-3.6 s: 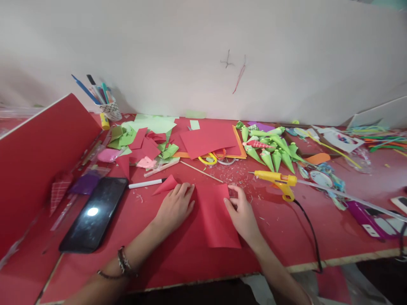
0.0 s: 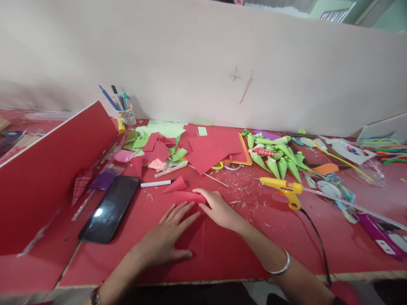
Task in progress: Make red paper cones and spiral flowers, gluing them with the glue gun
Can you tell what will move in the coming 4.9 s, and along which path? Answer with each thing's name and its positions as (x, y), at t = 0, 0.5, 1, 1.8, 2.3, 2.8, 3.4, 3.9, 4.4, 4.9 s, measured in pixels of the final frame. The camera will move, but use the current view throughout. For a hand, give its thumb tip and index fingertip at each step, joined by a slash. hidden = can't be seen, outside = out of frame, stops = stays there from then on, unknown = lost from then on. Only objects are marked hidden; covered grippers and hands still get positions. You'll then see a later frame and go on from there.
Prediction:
red paper sheet: (190, 225) (198, 222) (198, 222) (197, 221) (197, 220) (201, 204) (202, 208) (207, 212) (203, 209) (200, 211)
left hand: (191, 252)/(199, 213) (94, 225)/(91, 200) (98, 223)/(92, 200) (98, 224)/(87, 199) (96, 217)/(87, 196) (195, 241)/(209, 208) (201, 239)/(203, 206) (193, 229)/(198, 196) (194, 225)/(197, 194) (191, 222)/(195, 192)
right hand: (202, 203)/(193, 191) (211, 202)/(202, 191) (210, 202)/(202, 191) (211, 200)/(203, 190) (211, 201)/(205, 188) (218, 190)/(218, 175) (217, 215)/(207, 216) (220, 221)/(210, 223) (218, 217)/(212, 222) (208, 206)/(212, 210)

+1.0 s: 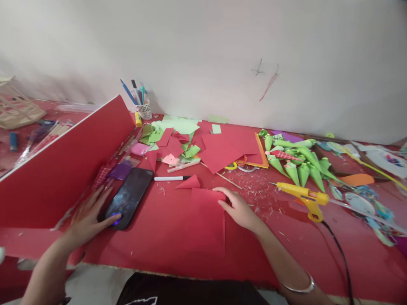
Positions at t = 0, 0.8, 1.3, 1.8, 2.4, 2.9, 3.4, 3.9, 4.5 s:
red paper sheet: (208, 220) (207, 219) (207, 218) (212, 203) (213, 206) (217, 211) (213, 208) (211, 210) (208, 210)
left hand: (115, 209)/(110, 188) (115, 210)/(106, 186) (113, 204)/(106, 184) (205, 239)/(221, 208) (211, 238)/(214, 205) (203, 227)/(209, 194) (203, 223)/(208, 192) (201, 219)/(207, 190) unknown
right hand: (221, 202)/(214, 190) (223, 200)/(215, 189) (222, 201)/(217, 187) (230, 191)/(231, 175) (228, 216)/(217, 215) (231, 223)/(220, 223) (228, 218)/(222, 222) (219, 206)/(223, 211) (209, 201)/(214, 205)

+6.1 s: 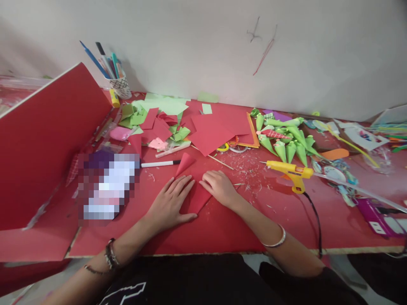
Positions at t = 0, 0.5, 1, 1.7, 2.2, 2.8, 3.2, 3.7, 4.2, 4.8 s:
left hand: (196, 215)/(195, 182) (192, 217)/(203, 201) (189, 220)/(204, 209) (197, 200)/(199, 195) (195, 213)/(197, 195) (190, 217)/(199, 192) (190, 219)/(199, 192) (189, 219)/(200, 192) (189, 219)/(199, 192) (189, 219)/(198, 188)
right hand: (200, 181)/(205, 185) (202, 180)/(205, 185) (202, 179)/(206, 184) (202, 180)/(205, 184) (201, 180)/(205, 184) (202, 180)/(205, 184) (202, 219)/(197, 205) (215, 216)/(206, 204) (227, 195)/(221, 184) (193, 217)/(198, 200)

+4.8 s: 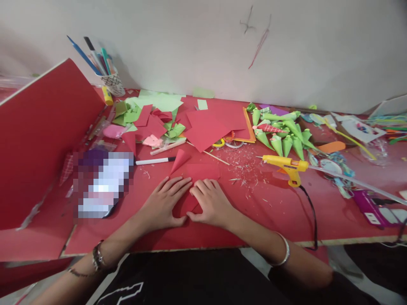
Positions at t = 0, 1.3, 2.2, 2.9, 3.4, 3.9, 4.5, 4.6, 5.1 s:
red paper sheet: (193, 188) (198, 185) (208, 184) (210, 205) (202, 193) (202, 189) (202, 187) stops
left hand: (185, 215)/(194, 184) (184, 215)/(195, 185) (205, 196)/(211, 175) (196, 185)/(203, 189) (191, 205)/(199, 200) (193, 199)/(191, 200) (192, 199)/(188, 197) (191, 197)/(186, 196) (190, 196)/(181, 200)
right hand: (189, 213)/(194, 196) (213, 185)/(208, 177) (217, 183)/(210, 172) (226, 196)/(210, 190) (211, 203)/(203, 195) (208, 198)/(206, 198) (208, 195)/(210, 194) (207, 193)/(210, 191) (207, 191)/(212, 191)

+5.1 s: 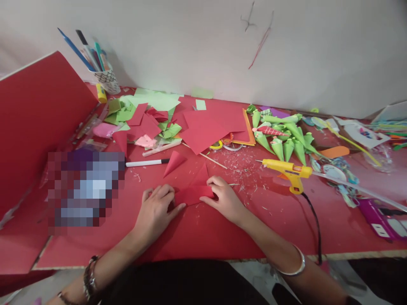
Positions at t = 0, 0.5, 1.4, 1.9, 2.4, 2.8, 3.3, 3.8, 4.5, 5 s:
small red paper strip: hidden hidden hidden hidden hidden hidden (209, 202) (215, 193) (215, 197) (217, 198)
left hand: (182, 202)/(173, 207) (178, 201)/(178, 192) (175, 204)/(190, 203) (167, 210)/(186, 207) (161, 211)/(180, 208) (167, 214)/(180, 211) (189, 200)/(197, 195) (197, 202)/(201, 184) (194, 191)/(198, 184) (194, 191)/(198, 185)
right hand: (201, 197)/(207, 197) (202, 196)/(206, 197) (205, 202)/(194, 199) (215, 207)/(201, 202) (226, 207)/(217, 202) (201, 202)/(194, 181) (212, 183)/(205, 191) (207, 175)/(205, 172) (211, 179)/(207, 174) (217, 180)/(211, 175)

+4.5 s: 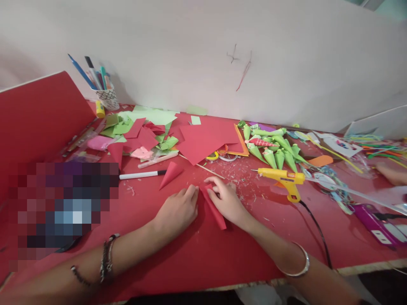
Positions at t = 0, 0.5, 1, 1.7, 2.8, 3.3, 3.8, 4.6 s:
red paper sheet: (194, 208) (197, 210) (198, 212) (199, 216) (196, 213) (193, 208) (192, 203) (206, 190)
small red paper strip: (214, 209) (217, 211) (218, 206) (221, 206) (223, 190) (158, 111) (149, 139) (149, 139)
left hand: (192, 203)/(196, 196) (192, 204)/(196, 197) (196, 212)/(204, 198) (208, 249)/(212, 212) (217, 207)/(212, 208) (147, 119)/(141, 131) (170, 151)/(172, 133) (197, 206)/(203, 193)
right hand: (210, 189)/(205, 184) (215, 191)/(209, 186) (218, 201)/(216, 183) (224, 209)/(227, 185) (225, 205)/(229, 179) (199, 225)/(198, 192) (195, 218)/(193, 186) (214, 183)/(208, 177)

